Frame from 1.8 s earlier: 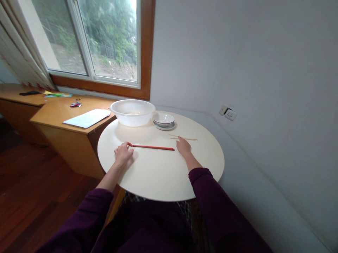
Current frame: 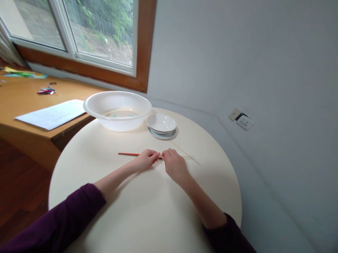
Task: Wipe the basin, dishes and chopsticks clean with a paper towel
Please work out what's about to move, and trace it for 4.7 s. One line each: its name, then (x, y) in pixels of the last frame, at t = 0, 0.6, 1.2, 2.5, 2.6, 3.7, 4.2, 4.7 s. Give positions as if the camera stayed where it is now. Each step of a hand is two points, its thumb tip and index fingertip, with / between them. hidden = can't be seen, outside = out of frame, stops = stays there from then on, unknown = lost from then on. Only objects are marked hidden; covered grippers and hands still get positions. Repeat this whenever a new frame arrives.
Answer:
white paper towel: hidden (174, 164) (166, 168) (167, 160) (167, 160) (168, 167) (183, 160) (184, 159)
light wooden chopstick: (177, 157) (174, 145) (164, 142) (177, 150) (178, 151) (182, 162) (168, 150) (161, 147)
left hand: (162, 153)/(154, 162) (163, 154)/(155, 164) (167, 159)/(159, 165) (161, 156)/(157, 164) (162, 157)/(158, 164) (164, 161)/(160, 167) (154, 146)/(149, 152) (148, 141)/(145, 147)
right hand: (163, 156)/(162, 158) (175, 153)/(173, 152) (161, 157)/(163, 159) (166, 157)/(164, 156) (165, 158)/(163, 157) (159, 163)/(169, 166) (176, 151)/(184, 157) (175, 152)/(184, 158)

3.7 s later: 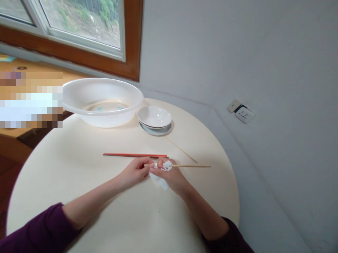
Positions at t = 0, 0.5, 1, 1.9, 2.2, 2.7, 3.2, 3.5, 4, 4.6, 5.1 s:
white paper towel: (161, 173) (179, 163) (180, 162) (154, 177) (160, 167) (160, 172) (163, 169) (163, 168) (164, 168) (168, 167) (176, 165)
light wooden chopstick: (177, 166) (161, 152) (153, 149) (132, 141) (151, 134) (168, 155) (171, 164) (170, 161) (170, 162) (169, 161) (167, 161)
left hand: (157, 165)/(152, 172) (144, 148)/(138, 155) (136, 142)/(133, 149) (142, 149)/(142, 156) (143, 152)/(142, 159) (151, 163)/(148, 172) (153, 168)/(148, 177) (152, 167)/(147, 176) stops
right hand: (150, 169)/(163, 170) (171, 154)/(181, 159) (170, 155)/(180, 160) (148, 180)/(153, 180) (155, 165)/(156, 155) (157, 164)/(154, 159) (163, 153)/(153, 158) (170, 148)/(153, 153) (173, 147)/(158, 154) (180, 146)/(166, 149) (191, 142)/(176, 146)

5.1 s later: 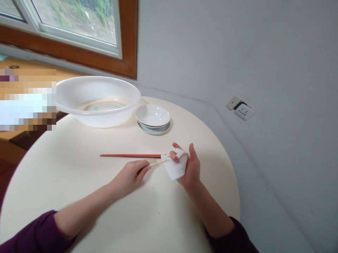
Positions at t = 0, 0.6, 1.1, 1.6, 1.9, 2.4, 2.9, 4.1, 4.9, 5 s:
white paper towel: (175, 165) (181, 165) (179, 165) (177, 167) (171, 171) (182, 162) (180, 163) (180, 162) hidden hidden
light wooden chopstick: (165, 161) (165, 165) (163, 165) (156, 163) (153, 165) (146, 160) (140, 163) (136, 162) stops
left hand: (150, 166)/(144, 175) (150, 170)/(149, 178) (150, 168)/(146, 178) (146, 163)/(146, 171) (147, 165)/(150, 169) (142, 161)/(145, 165) (139, 161)/(141, 165) (136, 160)/(142, 154) (138, 161)/(143, 147) (138, 161)/(143, 148)
right hand: (190, 141)/(175, 146) (188, 142)/(183, 153) (186, 143)/(185, 157) (181, 146)/(181, 160) (174, 149)/(174, 164) (189, 142)/(188, 156) (186, 144)/(186, 159) (186, 145)/(187, 159) (186, 154)/(188, 152) (186, 155)/(187, 153)

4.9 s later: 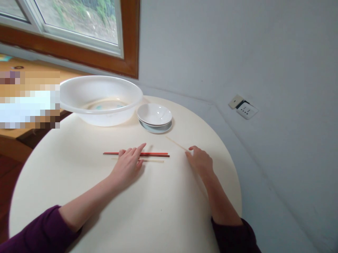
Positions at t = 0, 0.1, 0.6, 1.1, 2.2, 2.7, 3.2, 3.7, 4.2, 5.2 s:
white paper towel: hidden hidden hidden hidden (174, 161) (178, 158) (176, 155) (179, 153) (170, 156) (161, 162)
light wooden chopstick: (182, 148) (182, 148) (181, 152) (179, 152) (157, 155) (160, 144) (163, 136) (165, 137) (171, 142) (177, 148)
left hand: (140, 159)/(145, 146) (141, 159)/(145, 146) (142, 160)/(146, 150) (141, 160)/(147, 150) (139, 142)/(132, 161) (143, 146)/(133, 159) (146, 147)/(138, 161) (150, 153)/(144, 165) (154, 160)/(148, 168) (157, 165)/(147, 172)
right hand: (188, 152)/(189, 151) (188, 153)/(189, 152) (188, 154)/(188, 155) (187, 153)/(186, 155) (170, 155)/(169, 157) (170, 153)/(170, 152) (174, 152)/(180, 136) (186, 147)/(180, 136) (174, 149)/(171, 144) (167, 155)/(159, 156)

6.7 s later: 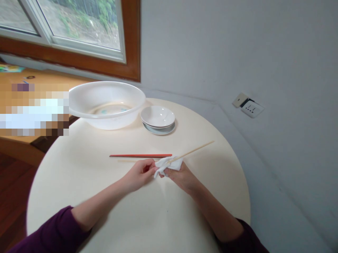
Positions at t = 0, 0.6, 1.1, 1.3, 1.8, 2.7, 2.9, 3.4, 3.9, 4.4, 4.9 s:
white paper towel: (167, 165) (171, 162) (175, 158) (178, 156) (179, 156) (180, 156) (181, 159) (176, 169) (173, 169) (169, 167) (171, 158)
light wooden chopstick: (184, 155) (185, 158) (175, 158) (169, 155) (158, 152) (153, 150) (152, 151) (145, 150) (133, 155) (122, 160) (162, 145)
left hand: (162, 169)/(159, 175) (157, 162)/(152, 170) (149, 152)/(145, 161) (144, 147)/(141, 157) (134, 141)/(132, 148) (130, 137)/(128, 143) (130, 137)/(129, 144) (134, 140)/(136, 143) (152, 159)/(157, 162) (151, 161)/(155, 161) (149, 160)/(152, 165)
right hand: (162, 170)/(159, 168) (165, 165)/(163, 163) (170, 161)/(171, 158) (173, 159)/(174, 155) (173, 158)/(175, 156) (176, 160)/(177, 164) (177, 162)/(175, 167) (165, 170)/(162, 171) (164, 168)/(161, 163) (163, 166)/(158, 161) (162, 163)/(161, 157)

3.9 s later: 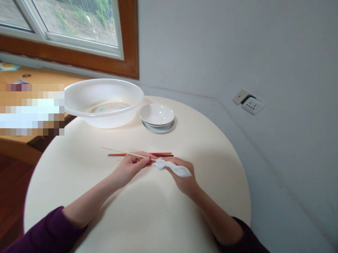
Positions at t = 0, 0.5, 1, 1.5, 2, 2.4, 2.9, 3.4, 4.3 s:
white paper towel: (172, 167) (169, 165) (170, 156) (166, 161) (175, 159) (187, 149) (192, 148) stops
light wooden chopstick: (131, 154) (119, 159) (161, 143) (172, 158) (170, 157) (164, 155) (157, 156) (161, 159) (156, 144)
left hand: (151, 158)/(155, 160) (149, 160)/(154, 160) (148, 159)/(151, 164) (154, 165)/(155, 174) (152, 163)/(152, 171) (149, 160)/(150, 166) (148, 159)/(149, 167) (152, 164)/(152, 172) (140, 150)/(145, 151)
right hand: (163, 166)/(159, 161) (162, 165)/(157, 159) (161, 161)/(160, 156) (161, 168)/(158, 163) (169, 160)/(167, 160) (180, 151)/(181, 153) (184, 147)/(186, 147) (185, 145)/(185, 148) (184, 144)/(185, 144)

